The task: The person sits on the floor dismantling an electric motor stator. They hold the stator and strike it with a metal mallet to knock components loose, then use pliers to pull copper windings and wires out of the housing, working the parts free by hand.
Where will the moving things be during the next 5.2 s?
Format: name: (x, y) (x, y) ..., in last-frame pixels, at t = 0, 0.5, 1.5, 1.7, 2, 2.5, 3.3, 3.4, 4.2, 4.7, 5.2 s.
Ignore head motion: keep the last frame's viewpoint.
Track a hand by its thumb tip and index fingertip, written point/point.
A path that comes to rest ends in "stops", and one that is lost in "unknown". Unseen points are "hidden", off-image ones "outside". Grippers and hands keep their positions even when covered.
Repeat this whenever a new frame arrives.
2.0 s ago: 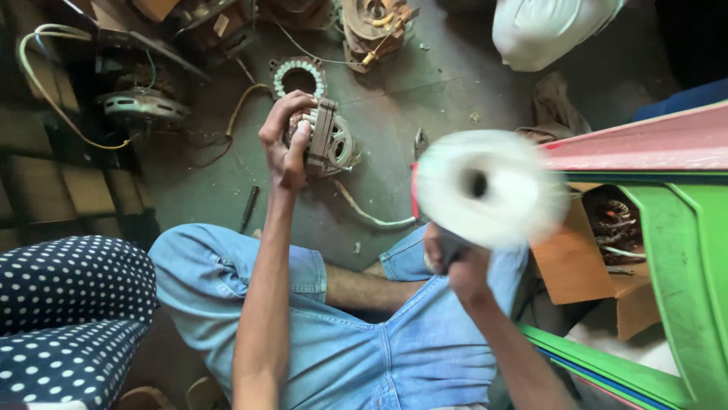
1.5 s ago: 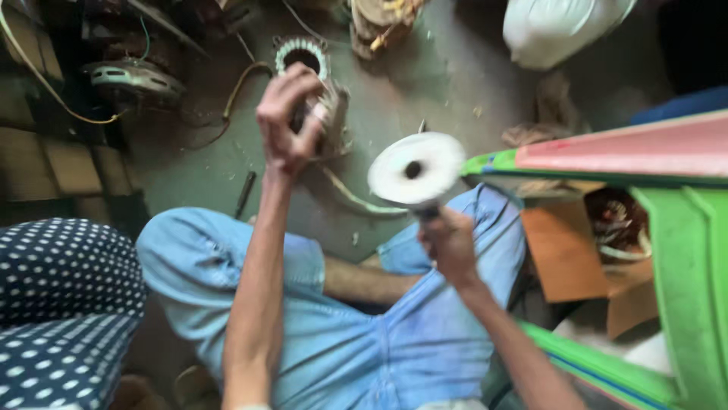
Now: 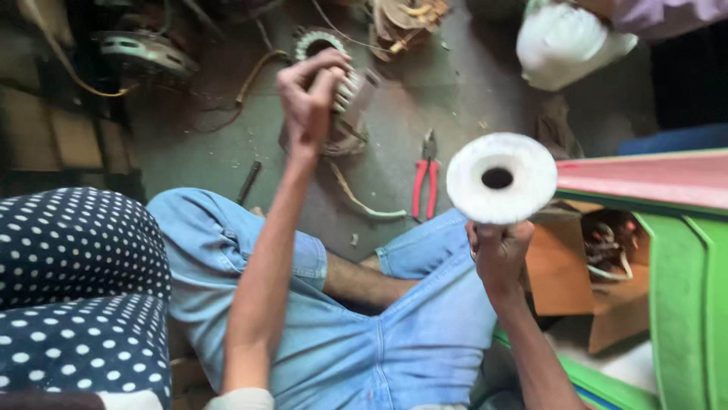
metal mallet with disc head: (496, 205) (429, 249) (596, 241) (402, 174) (458, 205) (428, 225) (485, 301) (444, 209) (482, 271) (472, 263) (460, 252)
laminated stator with copper windings: (347, 100) (327, 92) (320, 87) (321, 74) (303, 92) (295, 98) (326, 162) (320, 161) (356, 222) (341, 197) (320, 173)
left hand: (334, 73)/(344, 69) (330, 32)/(318, 51) (352, 22)/(342, 36) (336, 7)/(321, 26) (320, 22)/(297, 38) (325, 98)/(282, 60) (309, 112)/(322, 113) (303, 120)/(281, 112) (369, 250)/(371, 218) (334, 188)/(336, 194) (291, 165)/(300, 176)
right hand: (486, 215)/(474, 233) (434, 265)/(428, 280) (560, 275)/(506, 217) (408, 178)/(405, 201) (469, 228)/(443, 244) (436, 233)/(419, 254) (454, 256)/(452, 237) (450, 233)/(442, 224) (494, 283)/(462, 292) (479, 270)/(454, 284) (468, 254)/(444, 267)

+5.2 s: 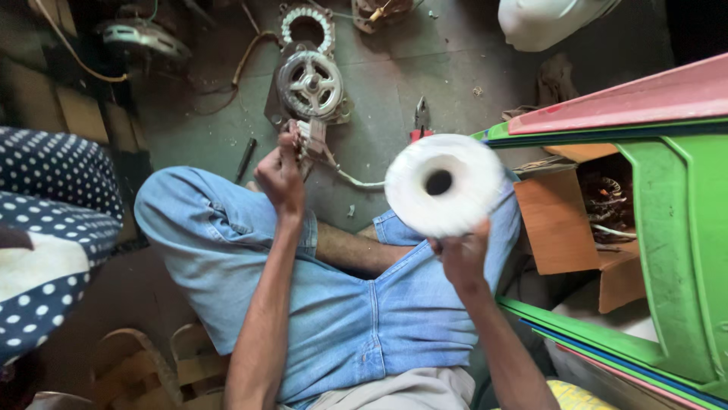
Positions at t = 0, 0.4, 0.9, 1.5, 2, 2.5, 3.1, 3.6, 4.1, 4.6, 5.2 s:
metal mallet with disc head: (447, 207) (383, 178) (529, 258) (487, 191) (417, 229) (457, 203) (415, 218) (401, 209) (397, 196) stops
laminated stator with copper windings: (311, 143) (304, 139) (299, 139) (304, 137) (305, 145) (311, 156) (323, 174) (336, 244) (388, 285) (389, 284) (383, 266)
left hand: (279, 135)/(293, 150) (288, 132)/(302, 154) (264, 126)/(287, 160) (256, 124)/(297, 151) (261, 122)/(294, 157) (256, 139)/(294, 132) (301, 161)/(305, 176) (306, 232)/(309, 254) (348, 241)/(344, 288) (347, 260)/(349, 294) (343, 243)/(349, 282)
right hand: (454, 207)/(434, 226) (399, 194)/(415, 207) (459, 232)/(460, 228) (496, 205)/(477, 219) (383, 204)/(400, 207) (484, 209)/(446, 240) (421, 212)/(406, 235) (392, 210)/(395, 222) (387, 214)/(391, 224) (386, 218)/(391, 225) (401, 224)/(392, 217)

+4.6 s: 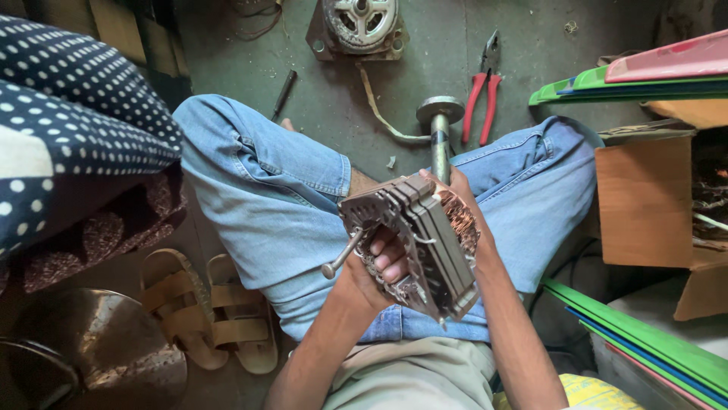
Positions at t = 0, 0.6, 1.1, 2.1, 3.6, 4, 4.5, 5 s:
metal mallet with disc head: (440, 150) (440, 149) (437, 164) (436, 163) (442, 141) (435, 134) (424, 139) (457, 117)
laminated stator with copper windings: (414, 245) (406, 225) (377, 141) (374, 130) (373, 95) (375, 90) (387, 88) (380, 88)
left hand: (373, 213)/(370, 249) (366, 194)/(366, 237) (331, 122)/(357, 118) (368, 104)/(372, 108) (368, 50)/(358, 72) (357, 46)/(359, 82) (369, 31)/(368, 70) (384, 40)/(368, 78)
right hand: (425, 174)/(430, 182) (439, 182)/(430, 173) (420, 174)/(425, 175) (418, 173)/(424, 174) (442, 139)/(434, 160) (432, 157)/(441, 155) (432, 160)/(457, 159) (449, 140)/(466, 140)

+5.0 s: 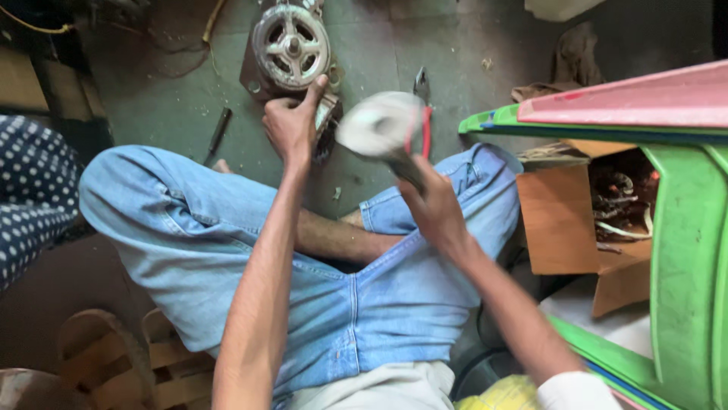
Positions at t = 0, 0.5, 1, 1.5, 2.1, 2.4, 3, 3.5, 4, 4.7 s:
metal mallet with disc head: (398, 154) (389, 152) (432, 150) (485, 126) (438, 161) (415, 159) stops
laminated stator with copper windings: (322, 123) (325, 118) (327, 121) (335, 113) (338, 109) (341, 115) (329, 148) (313, 139) (311, 145) (331, 127)
left hand: (322, 79)/(309, 113) (324, 77)/(308, 107) (325, 76)/(309, 112) (336, 72)/(315, 109) (346, 76)/(333, 92) (366, 120)/(329, 119) (311, 103)/(275, 99) (337, 173)/(325, 146) (316, 157)/(310, 162) (347, 125)/(297, 106)
right hand: (393, 176)/(408, 173) (385, 176)/(406, 167) (413, 171)/(421, 165) (466, 152)/(458, 159) (438, 167)/(442, 192) (418, 166)/(429, 194) (415, 168)/(428, 192) stops

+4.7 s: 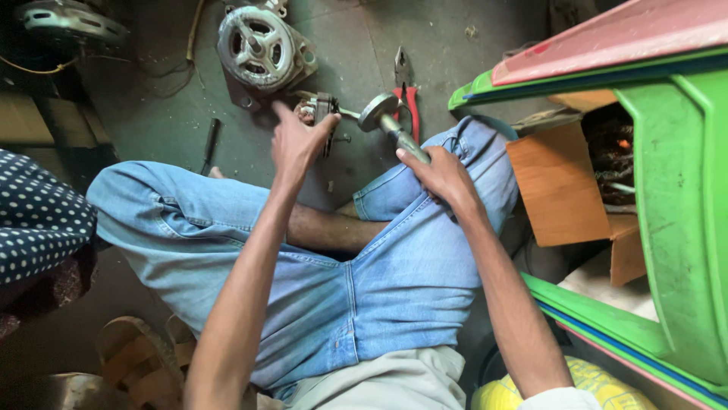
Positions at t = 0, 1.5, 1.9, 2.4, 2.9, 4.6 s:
metal mallet with disc head: (405, 142) (403, 139) (404, 139) (390, 100) (382, 39) (334, 138)
laminated stator with copper windings: (318, 122) (164, 112) (304, 97) (304, 28) outside (308, 4)
left hand: (332, 117)/(284, 107) (125, 79)/(142, 94) (285, 58)/(284, 71) outside outside outside
right hand: (401, 152)/(422, 176) (398, 154)/(420, 176) (402, 155)/(421, 179) (392, 115)/(392, 146) (390, 76)/(384, 101) (351, 147)/(334, 182)

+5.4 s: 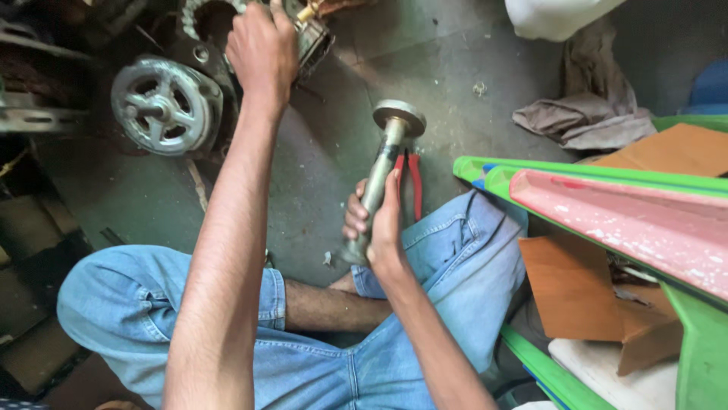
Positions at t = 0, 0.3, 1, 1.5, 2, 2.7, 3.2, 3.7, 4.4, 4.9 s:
metal mallet with disc head: (379, 180) (346, 181) (391, 174) (365, 189) (293, 280) stops
laminated stator with copper windings: (305, 46) (302, 50) (297, 46) (279, 220) (277, 342) (268, 384) (270, 386) (279, 383) outside (292, 396)
left hand: outside/(267, 18) outside/(266, 21) (270, 5)/(255, 19) (212, 181)/(253, 201) (195, 357)/(242, 353) outside/(230, 400) outside/(219, 403) (184, 404)/(239, 397) outside outside
right hand: (396, 168)/(357, 190) (362, 162)/(339, 204) (396, 164)/(377, 196) (360, 213)/(378, 180) (327, 332)/(335, 341) (326, 372)/(338, 371) (336, 374)/(344, 368) (340, 378)/(337, 362) (332, 391)/(365, 409) (332, 378)/(350, 399)

